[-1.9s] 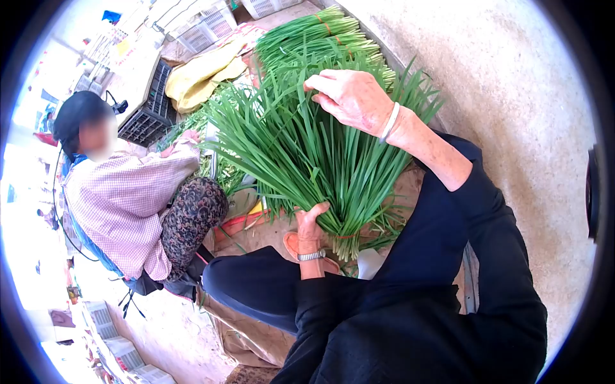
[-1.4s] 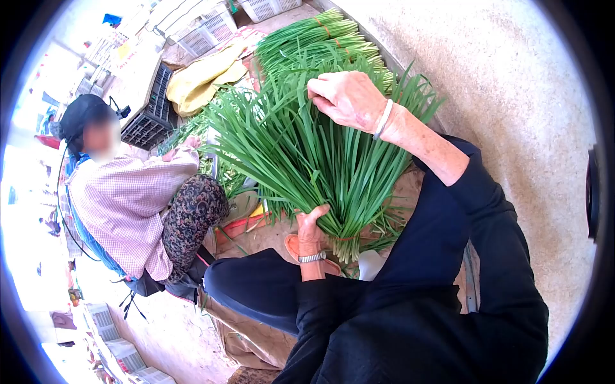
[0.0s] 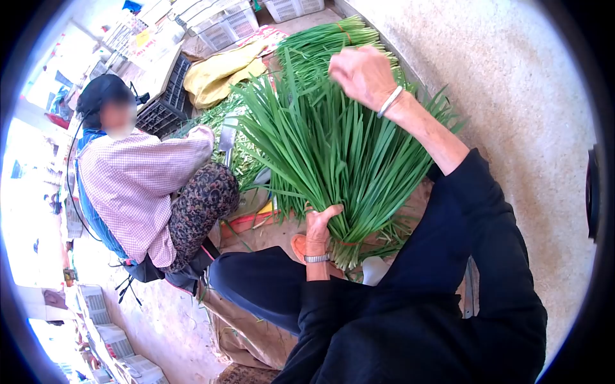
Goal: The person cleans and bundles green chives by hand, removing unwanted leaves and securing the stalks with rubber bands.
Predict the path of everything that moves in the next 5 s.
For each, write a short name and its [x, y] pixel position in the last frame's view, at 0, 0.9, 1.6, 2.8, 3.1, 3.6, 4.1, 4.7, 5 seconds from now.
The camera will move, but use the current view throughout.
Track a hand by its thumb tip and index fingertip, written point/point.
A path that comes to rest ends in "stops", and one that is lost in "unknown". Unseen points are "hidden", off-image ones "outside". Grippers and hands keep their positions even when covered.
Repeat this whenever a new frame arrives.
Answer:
tied bundle of green chives: [341, 163] [344, 165] [280, 152] [340, 149] [340, 156] [336, 159] [323, 165] stops
left hand: [339, 209]/[334, 196] [344, 216]/[341, 204] [303, 193]/[298, 180] [322, 185]/[316, 172] [328, 181]/[319, 177] [325, 186]/[318, 177] [325, 189]/[317, 181] unknown
right hand: [335, 70]/[339, 71] [318, 90]/[322, 87] [390, 176]/[387, 163] [369, 172]/[370, 164] [366, 177]/[368, 167] [374, 172]/[373, 166] [391, 128]/[390, 119] [313, 136]/[318, 132] [320, 136]/[324, 132]

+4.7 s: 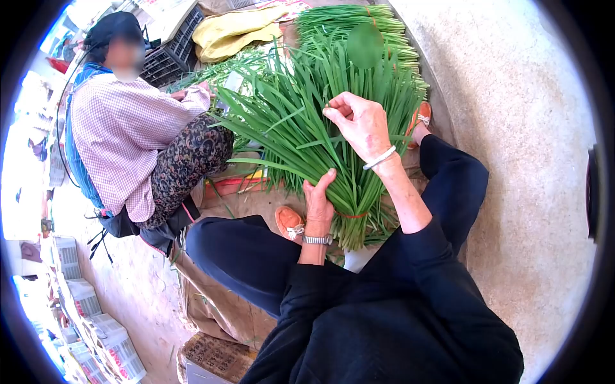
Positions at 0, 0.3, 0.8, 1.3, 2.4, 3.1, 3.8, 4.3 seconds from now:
tied bundle of green chives: [330, 144] [329, 145] [331, 144] [330, 143] [348, 139] [389, 137] [357, 118] [345, 128]
right hand: [329, 111]/[335, 107] [337, 113]/[341, 109] [331, 118]/[338, 114] [340, 120]/[344, 117] [403, 195]/[396, 187] [391, 175]/[387, 163] [392, 165]/[376, 147] [374, 144]/[380, 133]

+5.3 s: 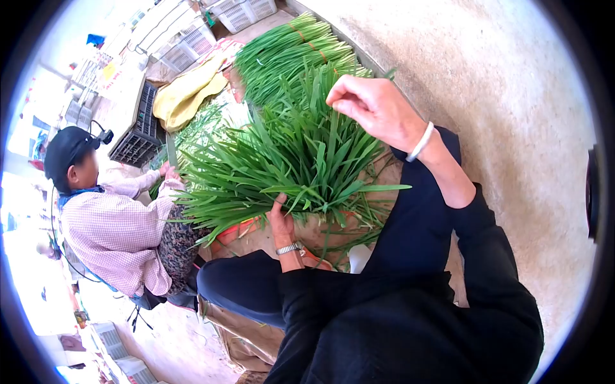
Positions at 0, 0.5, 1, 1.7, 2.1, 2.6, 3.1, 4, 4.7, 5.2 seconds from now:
left hand: [282, 196]/[273, 185] [276, 200]/[277, 195] [278, 199]/[280, 194] [276, 204]/[276, 198] [278, 200]/[275, 193] [277, 204]/[274, 195] [277, 210]/[277, 203] [271, 205]/[271, 197] stops
right hand: [342, 102]/[342, 100] [339, 128]/[333, 123] [339, 137]/[336, 129] [399, 140]/[396, 151] [331, 136]/[327, 129] [319, 146]/[321, 144] [392, 115]/[386, 124] [352, 137]/[342, 126] [352, 143]/[342, 121] [349, 144]/[342, 126]

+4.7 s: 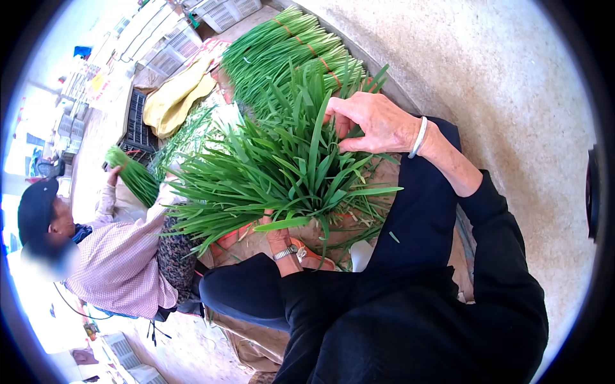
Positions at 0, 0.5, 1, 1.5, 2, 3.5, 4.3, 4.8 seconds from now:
right hand: [344, 144]/[332, 122] [341, 145]/[333, 126] [339, 145]/[330, 138] [339, 139]/[335, 135] [364, 82]/[356, 83] [397, 64]/[384, 68] [356, 113]/[351, 105] [345, 125]/[346, 114]

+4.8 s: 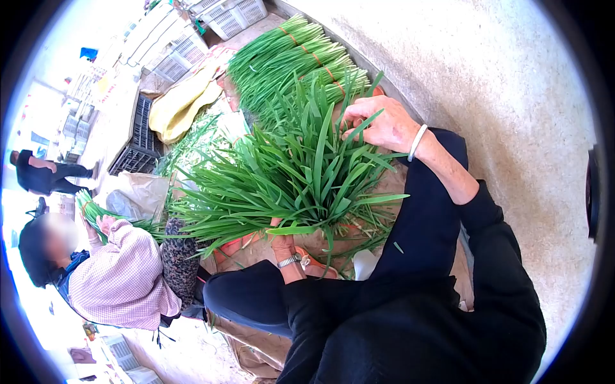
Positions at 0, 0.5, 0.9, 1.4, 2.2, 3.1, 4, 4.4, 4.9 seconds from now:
tied bundle of green chives: [298, 180] [291, 184] [293, 187] [282, 183] [288, 181] [288, 174] [309, 173] [299, 179] [301, 182]
left hand: [276, 216]/[275, 206] [281, 213]/[274, 202] [284, 215]/[277, 202] [274, 219]/[273, 214] [276, 212]/[268, 202] [284, 202]/[275, 191] [297, 207]/[304, 206] [291, 202]/[279, 191] [299, 203]/[281, 189]
right hand: [351, 136]/[352, 125] [349, 135]/[352, 128] [352, 134]/[348, 126] [342, 128]/[345, 107] [403, 114]/[391, 115] [254, 223]/[256, 208] [278, 224]/[282, 226] [279, 306]/[281, 302] [266, 97]/[262, 89]

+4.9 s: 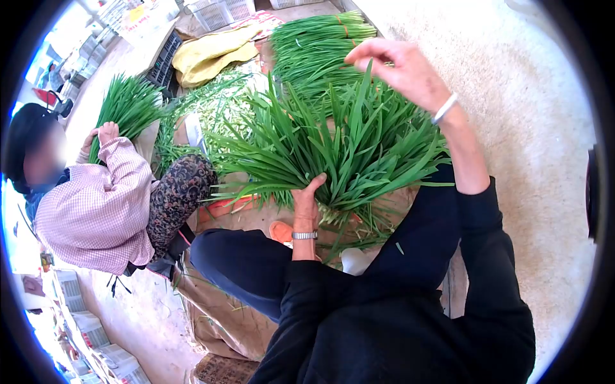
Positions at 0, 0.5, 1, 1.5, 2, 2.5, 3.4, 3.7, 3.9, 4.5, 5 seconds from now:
tied bundle of green chives: [332, 158] [329, 159] [326, 148] [319, 150] [317, 144] [312, 141] [327, 142] [323, 147] [326, 144] [363, 161] [400, 167]
left hand: [324, 178]/[308, 160] [322, 178]/[308, 163] [314, 174]/[303, 160] [293, 169]/[292, 158] [296, 170]/[295, 158] [298, 169]/[295, 156] [293, 173]/[294, 161] [288, 169]/[288, 158] [303, 167]/[296, 156] [414, 198]/[398, 167] [400, 263]/[419, 227]
right hand: [365, 60]/[359, 52] [329, 100]/[332, 98] [307, 230]/[288, 217] [329, 168]/[322, 159] [301, 165]/[295, 159] [280, 158]/[272, 150] [288, 237]/[293, 242] [360, 220]/[365, 199] [374, 160]/[370, 157] [393, 171]/[377, 168] [393, 178]/[377, 168]

